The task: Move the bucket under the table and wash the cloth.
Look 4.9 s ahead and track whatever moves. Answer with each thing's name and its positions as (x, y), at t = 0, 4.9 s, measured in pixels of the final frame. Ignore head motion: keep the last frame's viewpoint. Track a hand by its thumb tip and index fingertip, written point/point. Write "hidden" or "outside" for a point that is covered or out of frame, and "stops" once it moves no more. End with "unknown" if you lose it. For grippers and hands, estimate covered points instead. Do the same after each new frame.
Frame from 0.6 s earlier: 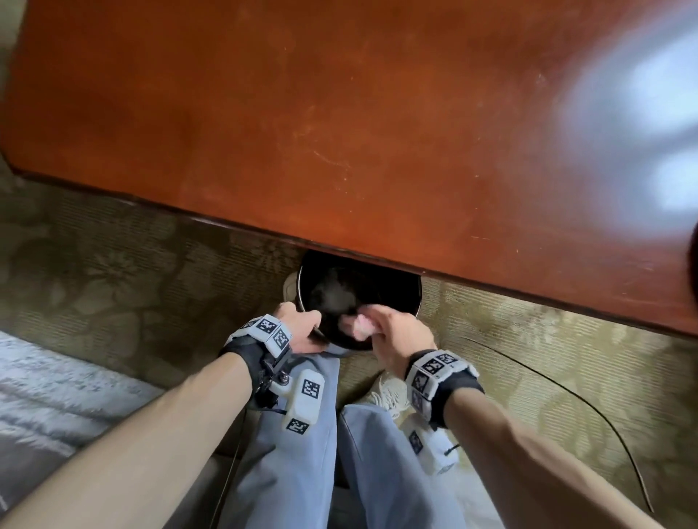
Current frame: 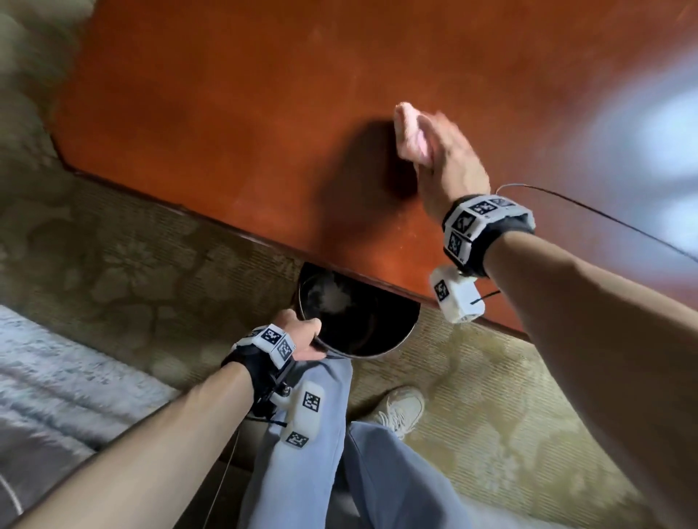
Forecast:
black round bucket: (358, 305) (462, 351)
pink wiping cloth: (411, 134) (575, 219)
left hand: (326, 337)/(308, 334) (428, 347)/(413, 343)
right hand: (431, 163)/(420, 122) (573, 257)/(541, 218)

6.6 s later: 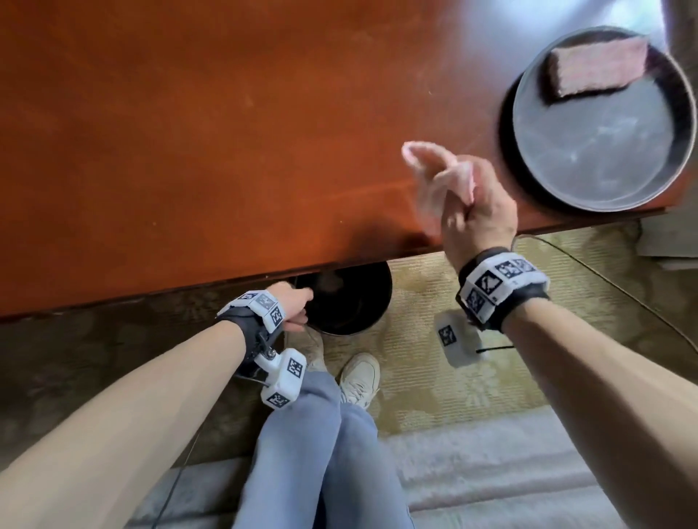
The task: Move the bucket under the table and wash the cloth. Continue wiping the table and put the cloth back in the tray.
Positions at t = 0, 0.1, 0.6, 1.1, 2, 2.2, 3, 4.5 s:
pink wiping cloth: (440, 177) (457, 134) (336, 295) (347, 192) outside outside outside (316, 74)
left hand: (313, 295)/(306, 303) (314, 295)/(307, 301) (307, 303)/(315, 310) (292, 235)/(313, 213) outside outside (323, 1)/(336, 1) (208, 138)/(226, 143)
right hand: (457, 177)/(447, 171) (468, 155)/(468, 121) (347, 319)/(314, 292) (359, 196)/(345, 176) outside outside (343, 30)/(319, 2) (327, 104)/(290, 73)

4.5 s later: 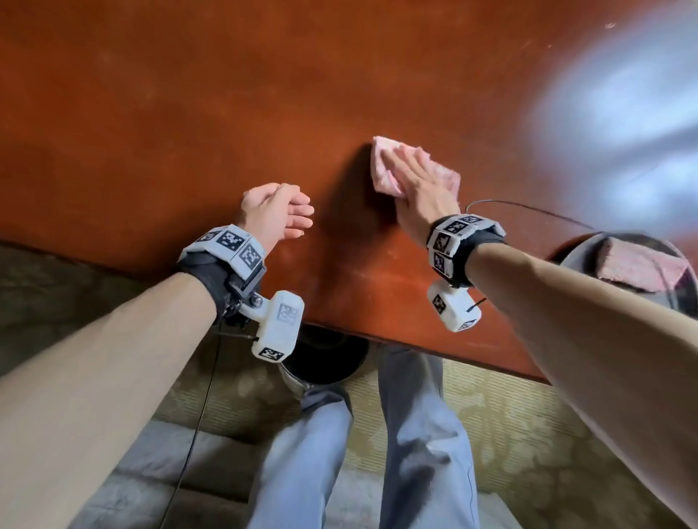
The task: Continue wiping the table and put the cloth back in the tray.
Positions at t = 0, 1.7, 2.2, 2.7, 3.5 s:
pink wiping cloth: (408, 169) hidden (359, 377) (448, 278) (653, 330)
left hand: (292, 189)/(306, 201) (302, 361)/(311, 360) (345, 351)/(333, 355) (434, 234)/(411, 240) (658, 313)/(636, 301)

